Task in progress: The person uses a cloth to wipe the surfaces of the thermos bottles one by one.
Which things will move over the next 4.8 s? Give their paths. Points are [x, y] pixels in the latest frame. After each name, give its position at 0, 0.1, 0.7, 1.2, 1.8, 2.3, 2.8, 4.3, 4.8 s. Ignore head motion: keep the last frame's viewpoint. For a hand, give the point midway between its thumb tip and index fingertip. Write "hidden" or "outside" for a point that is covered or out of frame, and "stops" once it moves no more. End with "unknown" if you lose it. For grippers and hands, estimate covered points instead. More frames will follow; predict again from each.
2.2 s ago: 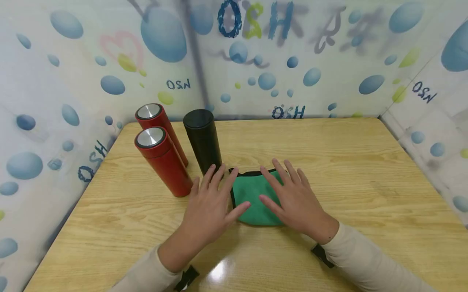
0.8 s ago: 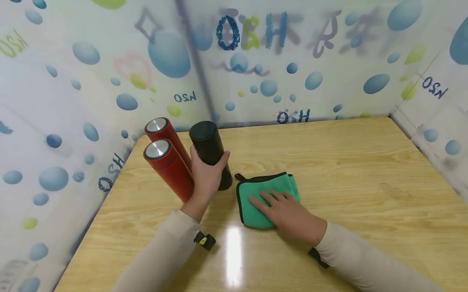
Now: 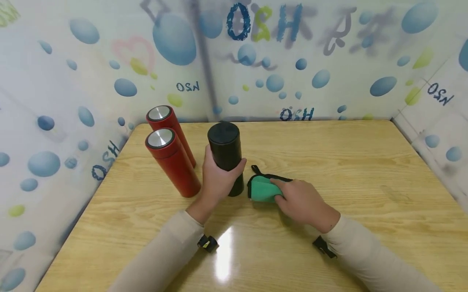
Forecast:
black thermos bottle: [227, 160] [229, 162] [234, 167] [243, 173] stops
green cloth with black trim: [273, 190] [274, 187] [273, 170] [271, 178] stops
left hand: [230, 149] [231, 150] [237, 159] [246, 167] [246, 167] [246, 167] [245, 165] [244, 166] [244, 169]
right hand: [269, 188] [272, 183] [272, 172] [262, 181] stops

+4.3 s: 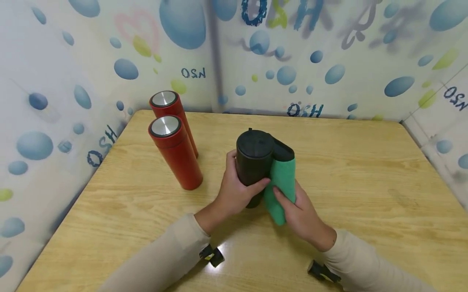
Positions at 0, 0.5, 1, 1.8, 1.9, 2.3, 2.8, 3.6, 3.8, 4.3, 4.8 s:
green cloth with black trim: [282, 178] [283, 178] [284, 178] [282, 178] [283, 177] [287, 176] [284, 178] [285, 177] [286, 177] [288, 176] [291, 175]

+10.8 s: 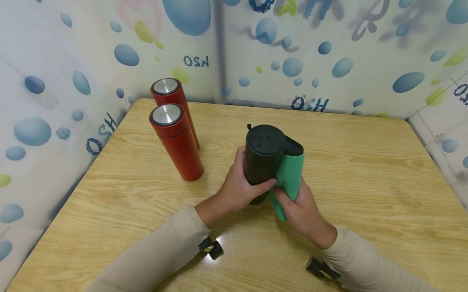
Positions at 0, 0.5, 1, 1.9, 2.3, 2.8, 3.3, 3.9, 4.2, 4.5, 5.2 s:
right hand: [270, 185] [270, 184] [269, 183] [269, 183] [269, 182] [269, 182] [269, 180] [273, 174] stops

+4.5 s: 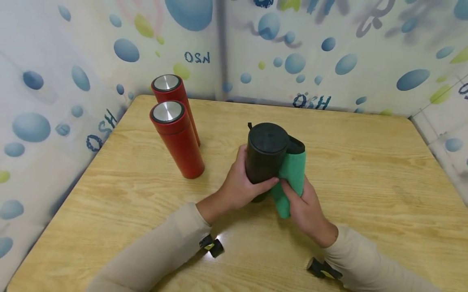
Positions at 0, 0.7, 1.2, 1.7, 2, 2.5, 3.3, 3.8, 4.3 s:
black thermos bottle: [265, 162] [264, 163] [257, 160] [228, 164] [236, 162] [235, 161] [246, 165] [252, 165] [263, 172]
green cloth with black trim: [292, 172] [291, 172] [288, 173] [278, 180] [276, 186] [274, 190] [280, 180] [285, 173] [291, 178]
left hand: [264, 163] [264, 163] [259, 154] [246, 167] [251, 164] [244, 162] [256, 169] [258, 164] [266, 172]
right hand: [277, 173] [276, 173] [276, 170] [277, 170] [274, 172] [270, 175] [279, 168] [284, 163] [279, 168]

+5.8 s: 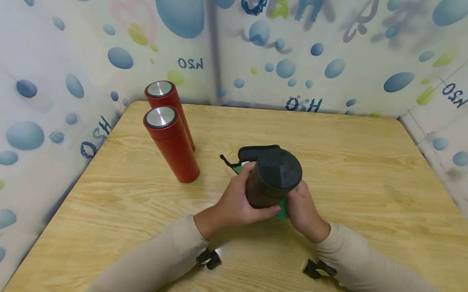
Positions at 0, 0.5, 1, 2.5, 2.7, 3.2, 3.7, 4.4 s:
black thermos bottle: [270, 182] [261, 181] [256, 182] [235, 190] [230, 185] [230, 187] [234, 193] [232, 194]
green cloth with black trim: [249, 161] [289, 179] [284, 178] [287, 171] stops
left hand: [269, 188] [266, 180] [258, 180] [245, 181] [243, 176] [245, 179] [248, 186] [246, 188]
right hand: [273, 178] [274, 171] [277, 169] [284, 171] [283, 172] [282, 173] [280, 173] [284, 169]

